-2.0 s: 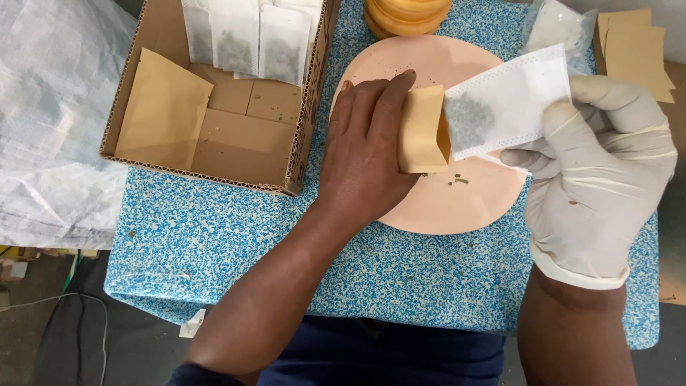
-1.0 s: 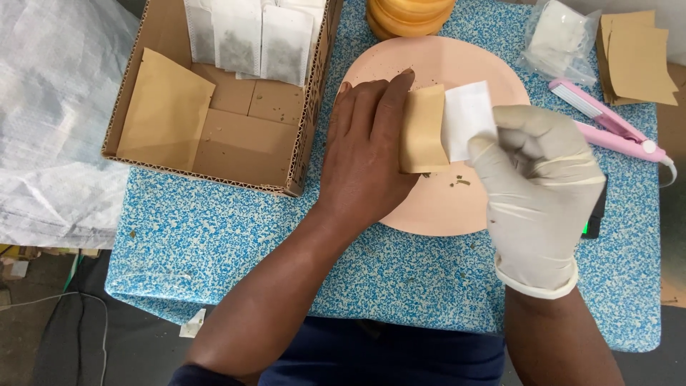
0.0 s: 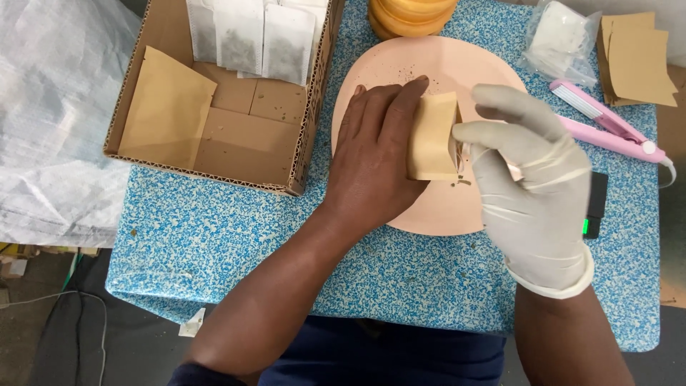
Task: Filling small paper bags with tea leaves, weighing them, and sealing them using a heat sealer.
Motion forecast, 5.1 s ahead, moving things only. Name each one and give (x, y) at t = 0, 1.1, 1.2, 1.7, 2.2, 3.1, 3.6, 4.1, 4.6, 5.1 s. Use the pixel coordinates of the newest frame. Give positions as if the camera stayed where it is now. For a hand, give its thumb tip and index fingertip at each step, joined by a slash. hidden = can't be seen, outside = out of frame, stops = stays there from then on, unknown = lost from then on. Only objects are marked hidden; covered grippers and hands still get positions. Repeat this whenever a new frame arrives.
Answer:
brown kraft paper pouch: (432, 137) (436, 200) (436, 206) (454, 175) (469, 171) (402, 168) (392, 163) (401, 164) (396, 162) (394, 159)
left hand: (424, 164)/(421, 84) (429, 226)/(478, 153) (419, 229)/(481, 161) (402, 176)/(450, 140) (399, 153)/(445, 127) (366, 118)/(383, 71) (348, 116)/(376, 71) (364, 121)/(398, 79) (355, 116)/(391, 76) (352, 114)/(390, 74)
right hand: (479, 142)/(457, 146) (469, 182)/(461, 186) (461, 188)/(472, 196) (491, 186)/(493, 192) (478, 185)/(481, 172) (437, 197)/(447, 144) (406, 203)/(409, 167) (408, 200)/(418, 150) (399, 202)/(413, 156) (393, 195)/(428, 140)

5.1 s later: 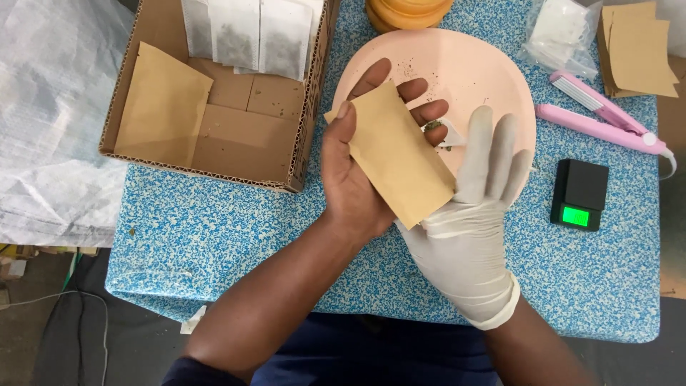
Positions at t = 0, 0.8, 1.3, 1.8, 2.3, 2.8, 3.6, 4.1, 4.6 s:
left hand: (350, 108)/(388, 66) (340, 107)/(385, 69) (335, 104)/(385, 70) (331, 100)/(383, 67) (320, 102)/(373, 63) (326, 104)/(378, 66) (336, 104)/(384, 73) (322, 100)/(373, 66) (326, 105)/(377, 70)
right hand: (393, 190)/(427, 133) (397, 195)/(399, 151) (402, 195)/(403, 153) (406, 192)/(410, 156) (423, 212)/(443, 208) (455, 197)/(452, 207) (432, 186)/(439, 151) (470, 226)/(469, 216) (421, 220)/(422, 211)

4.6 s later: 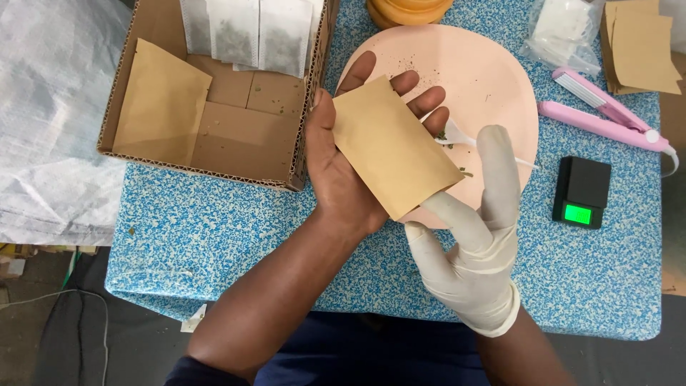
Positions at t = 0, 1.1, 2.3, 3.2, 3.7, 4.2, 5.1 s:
brown kraft paper pouch: (393, 147) (394, 148) (394, 145) (454, 143) (457, 147) (452, 142) (447, 142)
pink heat sealer: (605, 114) (605, 114) (605, 114) (605, 114) (605, 114) (604, 108) (663, 84)
left hand: (321, 95)/(373, 60) (328, 97)/(381, 61) (329, 92)/(378, 65) (451, 156)/(450, 131) (446, 142)/(432, 153) (445, 132)/(438, 141) (441, 131)/(439, 126)
right hand: (417, 212)/(419, 202) (409, 204)/(413, 169) (442, 189)/(464, 173) (497, 130)/(501, 95) (486, 134)/(513, 82) (626, 123)/(640, 92) (656, 131)/outside

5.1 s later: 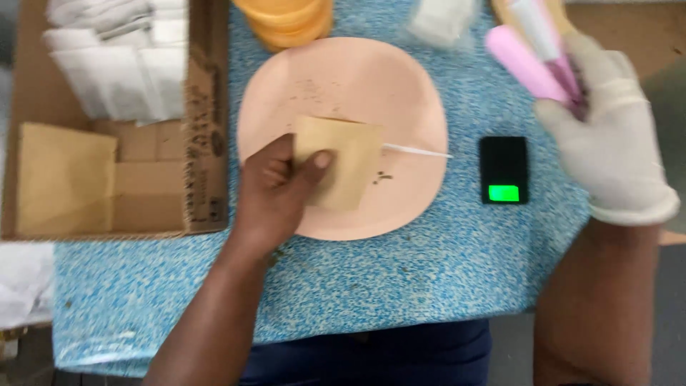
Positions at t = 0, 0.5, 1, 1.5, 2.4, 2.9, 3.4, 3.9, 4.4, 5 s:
brown kraft paper pouch: (338, 162) (335, 171) (338, 179) (337, 181) (339, 181) (340, 180) (339, 181) (331, 170) (305, 157) (307, 156)
pink heat sealer: (539, 59) (376, 129) (379, 146) stops
left hand: (324, 154)/(329, 147) (318, 158)/(293, 181) (330, 167)/(330, 175) (330, 167)/(311, 189) (331, 168)/(318, 187) (332, 169)/(323, 185) (331, 169)/(316, 189) (328, 166)/(335, 148) (323, 162)/(319, 135) (322, 161)/(315, 135)
right hand: (544, 106)/(560, 45) (383, 171)/(382, 96) (380, 167)/(385, 130) (380, 168)/(385, 133) (381, 168)/(387, 131) (380, 168)/(387, 133) (380, 168)/(387, 136) (374, 163)/(390, 137) (372, 162)/(396, 125) (374, 158)/(393, 125)

